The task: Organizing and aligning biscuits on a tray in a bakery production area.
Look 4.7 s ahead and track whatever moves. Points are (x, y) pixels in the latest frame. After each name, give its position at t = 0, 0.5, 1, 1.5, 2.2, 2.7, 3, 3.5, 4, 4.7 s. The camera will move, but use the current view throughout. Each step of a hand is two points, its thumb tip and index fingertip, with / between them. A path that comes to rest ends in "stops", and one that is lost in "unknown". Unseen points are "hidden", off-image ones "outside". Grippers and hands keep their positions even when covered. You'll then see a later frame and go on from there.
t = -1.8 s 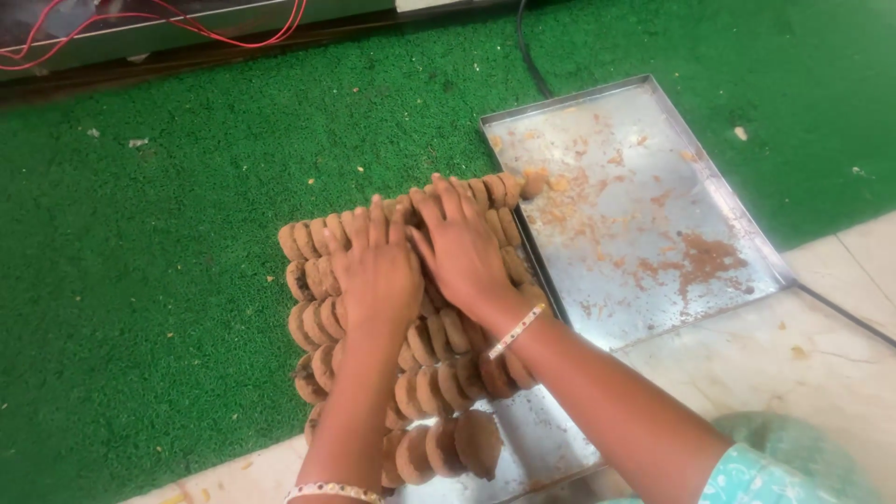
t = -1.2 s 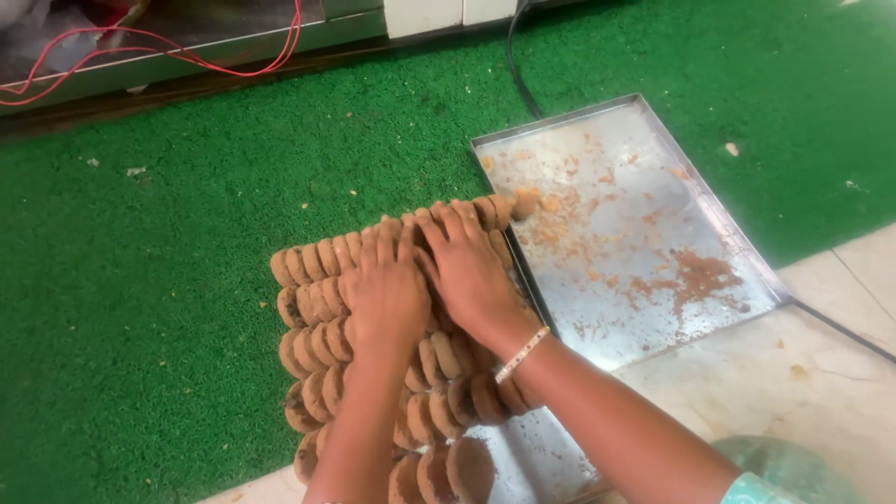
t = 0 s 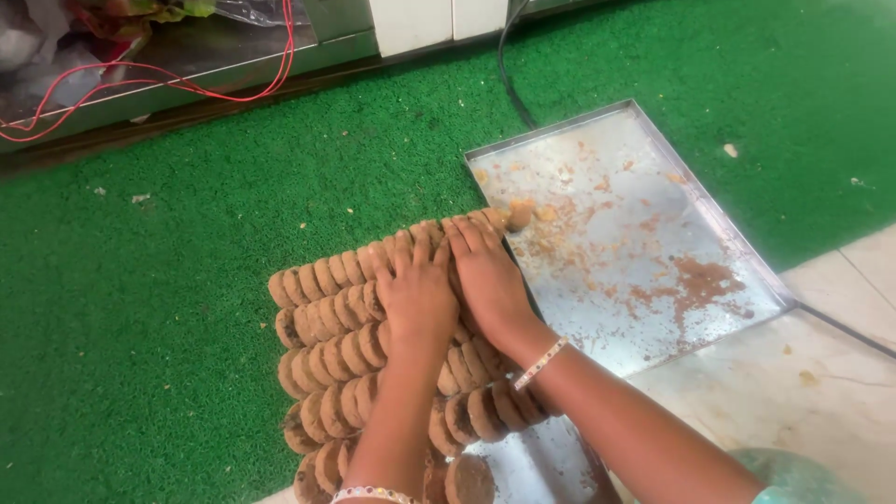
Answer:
left hand: (436, 274)/(439, 232) (439, 277)/(444, 235) (443, 272)/(446, 231) (444, 274)/(447, 229) (458, 266)/(463, 223) (457, 276)/(460, 233) (437, 300)/(434, 250) (362, 357)/(349, 306) (332, 379)/(303, 328) (328, 364)/(287, 318)
right hand: (467, 260)/(453, 222) (470, 258)/(458, 223) (472, 258)/(462, 223) (471, 260)/(462, 222) (485, 251)/(480, 221) (487, 252)/(479, 220) (466, 273)/(455, 238) (371, 340)/(368, 304) (318, 359)/(320, 321) (325, 352)/(318, 319)

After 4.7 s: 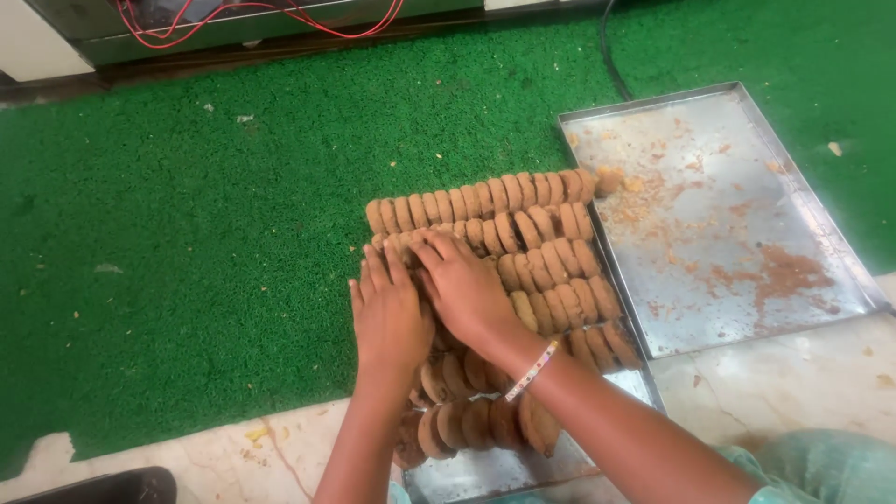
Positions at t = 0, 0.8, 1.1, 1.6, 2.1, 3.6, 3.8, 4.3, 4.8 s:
left hand: (416, 290)/(383, 242) (430, 289)/(409, 239) (447, 290)/(417, 239) (448, 291)/(433, 236) (449, 284)/(441, 232) (510, 264)/(479, 226) (528, 264)/(507, 225) (539, 265)/(520, 226) (559, 257)/(548, 220)
right hand: (423, 273)/(417, 244) (436, 265)/(430, 238) (445, 266)/(441, 240) (459, 267)/(456, 240) (468, 260)/(465, 235) (538, 252)/(546, 220) (553, 249)/(553, 222) (570, 247)/(570, 221) (597, 252)/(581, 218)

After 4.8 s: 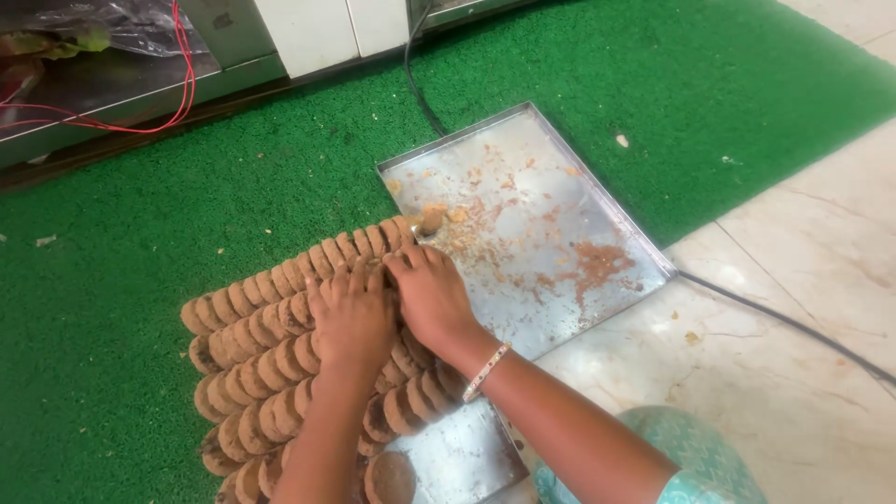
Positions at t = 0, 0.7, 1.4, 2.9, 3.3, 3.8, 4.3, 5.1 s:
row of brown biscuits with dark spots: (307, 308) (309, 311) (314, 307) (297, 324) stops
left hand: (386, 298)/(372, 265) (390, 293)/(384, 264) (383, 308)/(361, 274) (286, 406)/(237, 373) (291, 407)/(238, 373) (285, 404)/(232, 374) (275, 400)/(197, 398) (279, 404)/(207, 386)
right hand: (412, 288)/(391, 259) (427, 281)/(408, 253) (418, 283)/(406, 256) (288, 392)/(279, 373) stops

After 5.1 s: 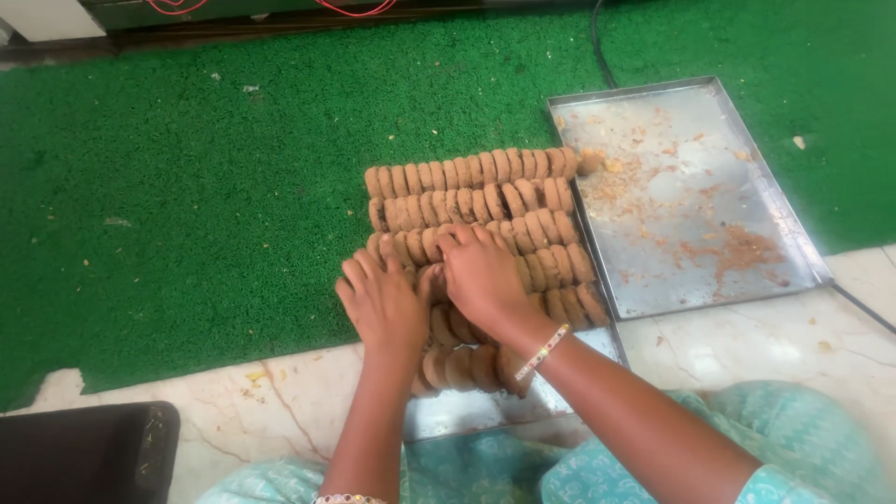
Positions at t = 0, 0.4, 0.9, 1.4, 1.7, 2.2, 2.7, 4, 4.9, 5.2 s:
left hand: (433, 269)/(381, 234) (434, 271)/(393, 237) (436, 275)/(399, 247) (436, 276)/(403, 234) (437, 275)/(404, 241) (446, 275)/(417, 239) (463, 275)/(431, 232) (483, 273)/(451, 234) (510, 274)/(486, 226) (507, 272)/(496, 226)
right hand: (447, 260)/(441, 245) (447, 262)/(441, 245) (449, 263)/(443, 241) (454, 264)/(448, 229) (465, 263)/(450, 235) (474, 263)/(459, 230) (479, 269)/(463, 233) (509, 255)/(516, 219) (531, 247)/(529, 233) (538, 247)/(528, 229)

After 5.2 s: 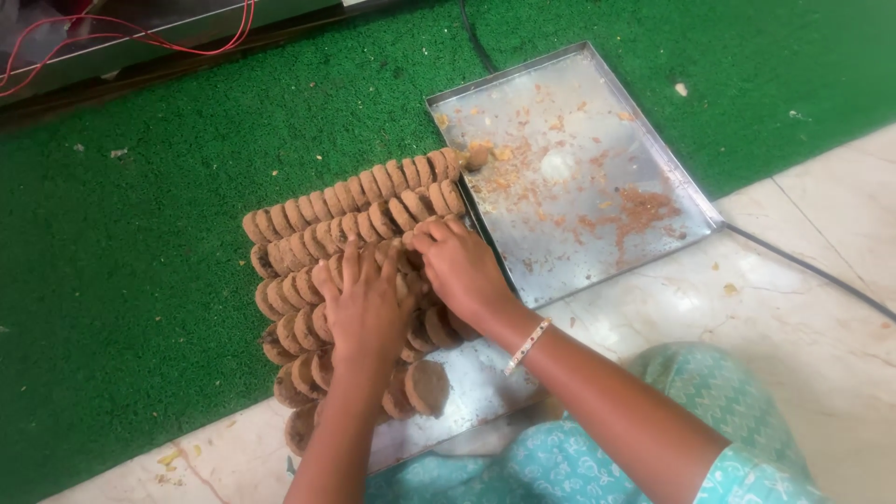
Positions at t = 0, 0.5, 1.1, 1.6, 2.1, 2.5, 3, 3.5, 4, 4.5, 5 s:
row of brown biscuits: (361, 263) (363, 262) (359, 266) (357, 265) (359, 267) (360, 268) (366, 271) (377, 266) (374, 279) stops
row of brown biscuits: (374, 301) (374, 301) (374, 301) (374, 301) (374, 301) (374, 301) (374, 301) (374, 301) (388, 317) (383, 320) (382, 312)
left hand: (409, 288)/(389, 243) (422, 286)/(392, 243) (433, 280)/(405, 237) (448, 274)/(416, 234) (463, 273)/(424, 224) (473, 275)/(439, 217) (456, 274)/(431, 224) (439, 274)/(419, 237) (406, 329)/(323, 291) (364, 349)/(314, 312) (381, 336)/(312, 307)
right hand: (428, 259)/(414, 243) (436, 246)/(426, 237) (448, 242)/(440, 227) (450, 240)/(443, 225) (465, 232)/(459, 220) (475, 233)/(466, 223) (464, 236)/(449, 211) (455, 265)/(433, 235) (391, 308)/(382, 285) (367, 341)/(351, 315) (380, 335)/(363, 312)

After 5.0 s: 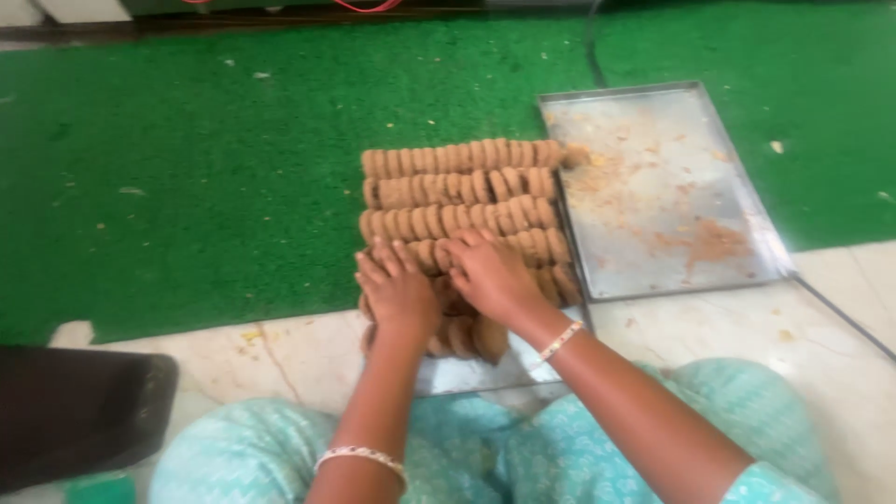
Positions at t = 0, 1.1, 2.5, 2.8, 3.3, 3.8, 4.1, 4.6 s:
left hand: (444, 285)/(392, 242) (468, 296)/(419, 242) (467, 295)/(426, 252) (467, 290)/(437, 245) (490, 297)/(456, 252) (489, 291)/(471, 252) (500, 294)/(480, 250) (513, 287)/(504, 239)
right hand: (456, 273)/(447, 250) (485, 266)/(478, 250) (484, 271)/(482, 248) (496, 268)/(488, 239) (508, 259)/(504, 239) (521, 256)/(520, 246) (525, 259)/(523, 241) (535, 266)/(531, 236)

